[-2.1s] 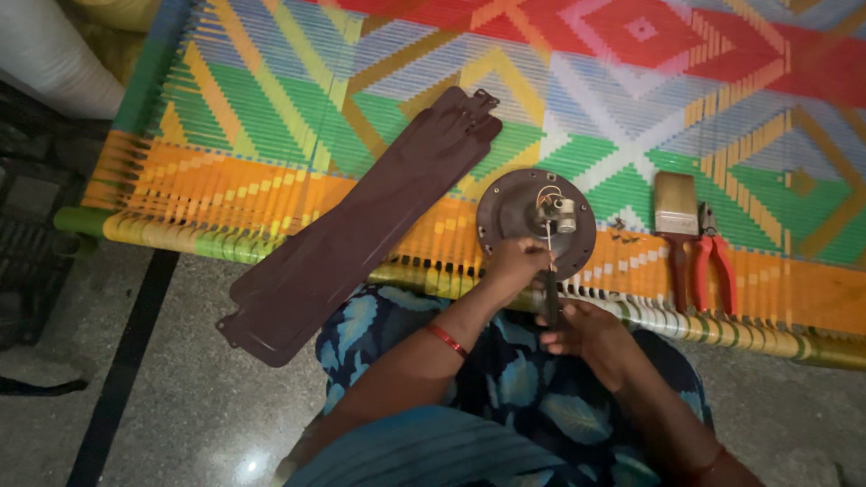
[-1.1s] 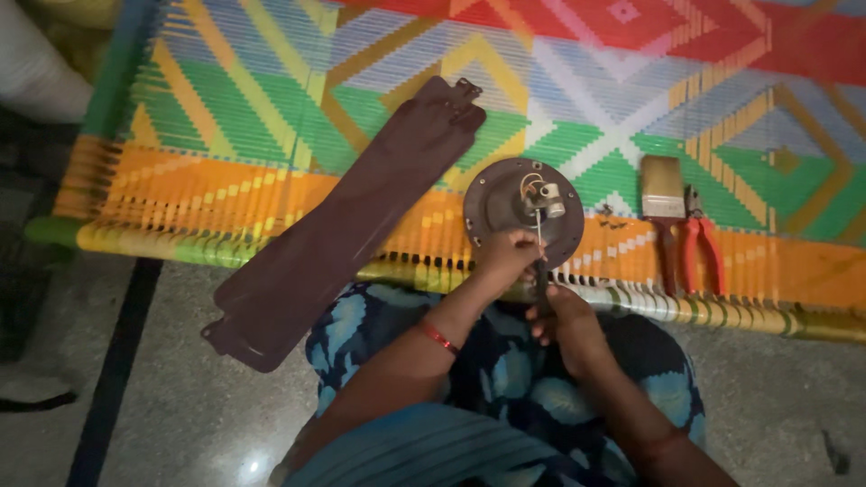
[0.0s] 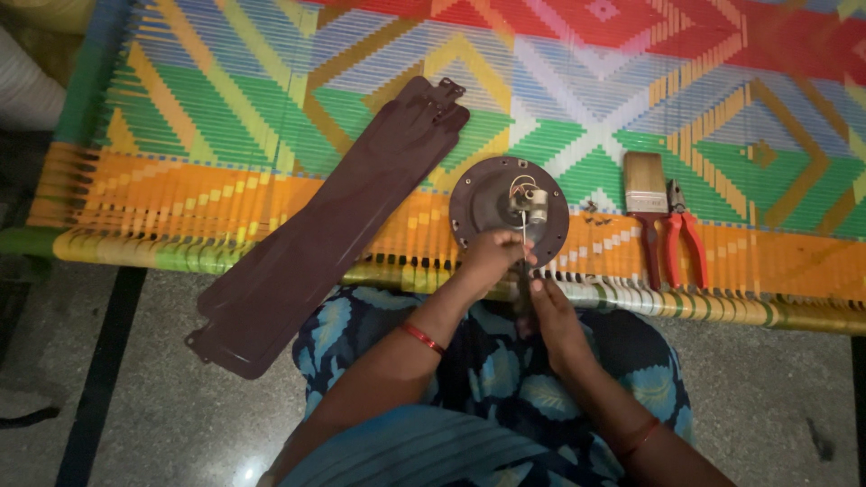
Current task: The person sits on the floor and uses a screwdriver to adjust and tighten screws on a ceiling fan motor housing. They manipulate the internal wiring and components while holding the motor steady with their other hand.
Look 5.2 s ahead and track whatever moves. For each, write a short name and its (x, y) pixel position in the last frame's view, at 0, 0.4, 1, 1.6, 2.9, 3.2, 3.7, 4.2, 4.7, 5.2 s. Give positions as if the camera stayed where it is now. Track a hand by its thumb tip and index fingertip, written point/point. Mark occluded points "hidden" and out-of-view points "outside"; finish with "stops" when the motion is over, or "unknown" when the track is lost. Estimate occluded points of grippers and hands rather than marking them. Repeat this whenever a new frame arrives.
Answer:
black-handled screwdriver: (525, 268) (549, 268) (537, 267) (543, 263) (541, 263) (541, 264) (538, 265) (542, 260) (539, 255) (538, 254)
left hand: (526, 244)/(531, 244) (497, 218)/(502, 178) (497, 223)/(516, 195) (505, 220)/(520, 195) (503, 220)/(520, 195) (504, 220)/(519, 197) (505, 219)/(520, 195) (506, 221)/(520, 192) (545, 250)/(537, 258) (542, 247)/(540, 255)
right hand: (535, 284)/(524, 293) (544, 278)/(535, 278) (543, 281)/(534, 277) (554, 273)/(543, 285) (553, 274)/(541, 281) (553, 272)/(542, 288) (537, 277)/(538, 274) (552, 272)/(550, 263) (538, 277)/(550, 261) (538, 279)/(552, 263)

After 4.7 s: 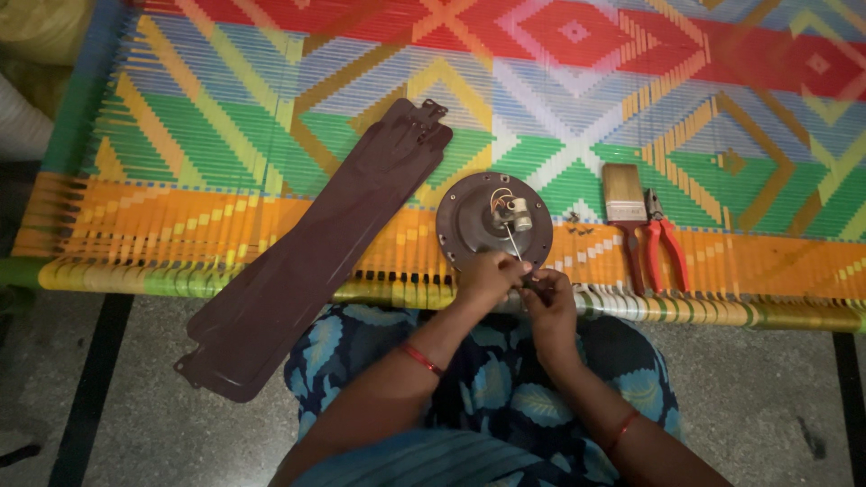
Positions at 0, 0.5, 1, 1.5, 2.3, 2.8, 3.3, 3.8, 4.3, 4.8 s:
black-handled screwdriver: (524, 269) (523, 268) (516, 272) (507, 272) (505, 274) (516, 281) (528, 275) stops
left hand: (529, 264)/(522, 272) (526, 261)/(525, 269) (518, 260)/(518, 264) (507, 257)/(513, 261) (505, 256)/(512, 264) (498, 237)/(495, 232) (484, 235)/(502, 207) stops
right hand: (524, 291)/(535, 275) (523, 292)/(537, 276) (539, 281)/(523, 294) (515, 287)/(510, 294) (505, 294)/(505, 292) (517, 285)/(515, 283) (531, 277)/(524, 262) (529, 277)/(522, 265) (530, 277)/(519, 267) (521, 283)/(528, 261)

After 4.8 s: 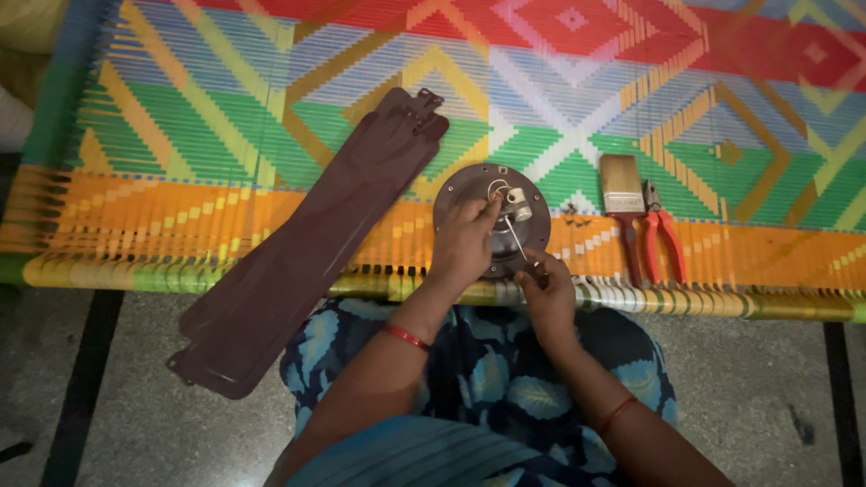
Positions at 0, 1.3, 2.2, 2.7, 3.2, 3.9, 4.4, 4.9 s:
black-handled screwdriver: (528, 262) (519, 267) (483, 250) (497, 264) (515, 268) stops
left hand: (484, 230)/(501, 196) (515, 251)/(513, 253) (485, 243)/(484, 248) (503, 251)/(497, 256) (478, 214)/(479, 197) (479, 229)/(494, 203) stops
right hand: (519, 276)/(526, 253) (539, 252)/(542, 241) (526, 224)/(531, 209) (526, 238)/(525, 241) (518, 277)/(511, 275) (507, 276)/(508, 268) stops

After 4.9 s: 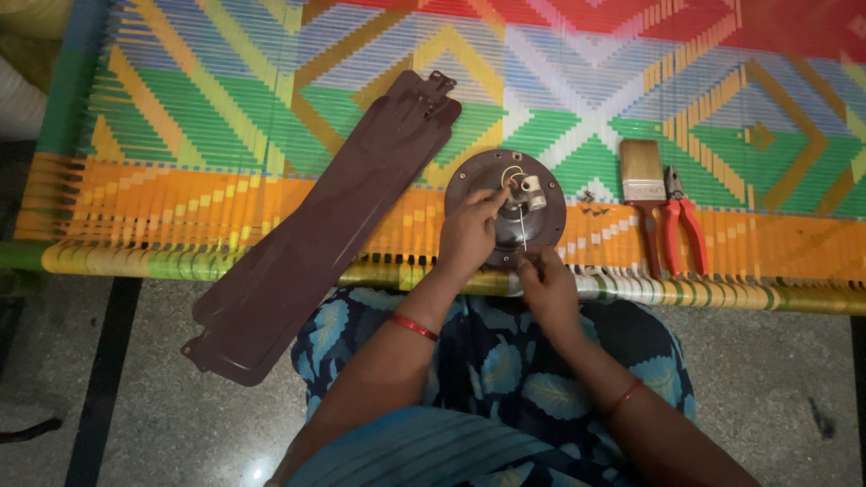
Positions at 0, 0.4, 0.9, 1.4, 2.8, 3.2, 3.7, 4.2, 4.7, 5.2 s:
black-handled screwdriver: (526, 253) (527, 251) (535, 253) (534, 253) (553, 243) (537, 239) (549, 252) stops
left hand: (491, 216)/(509, 187) (490, 215)/(508, 186) (489, 216)/(506, 187) (489, 216)/(508, 186) (505, 222)/(513, 210) (505, 225)/(516, 214) (501, 214)/(508, 188) (495, 215)/(508, 190) stops
right hand: (523, 263)/(525, 256) (521, 263)/(524, 258) (520, 264)/(532, 255) (529, 258)/(538, 252) (537, 248)/(541, 234) (534, 257)/(539, 231) (554, 262)/(554, 245) (551, 261)/(551, 246) (548, 252)/(549, 243) (541, 258)/(548, 245)

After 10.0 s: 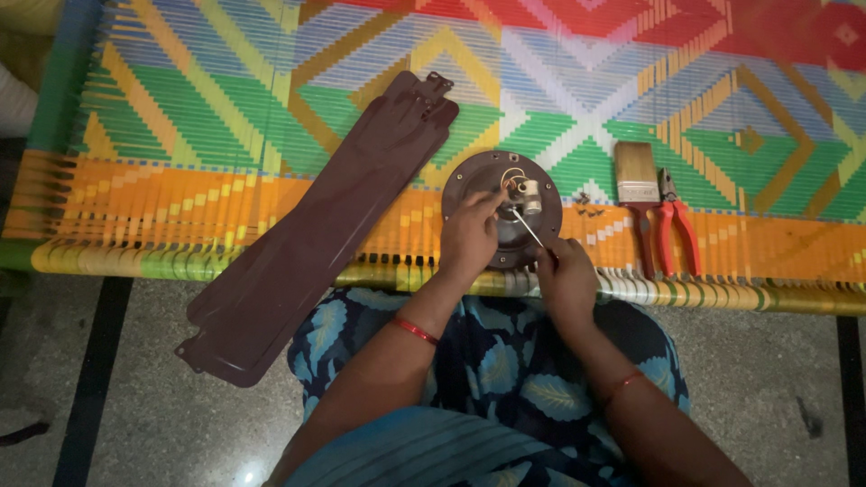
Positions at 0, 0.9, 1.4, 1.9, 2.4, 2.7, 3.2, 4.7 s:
black-handled screwdriver: (544, 248) (547, 239) (544, 231) (546, 227) (545, 228) (547, 228) (548, 232) (540, 230)
right hand: (540, 252)/(544, 245) (532, 222)/(528, 223) (527, 207)/(527, 219) (523, 207)/(524, 215) (525, 208)/(528, 203) (524, 207)/(528, 205) (533, 208)/(530, 216) (521, 216)/(529, 214)

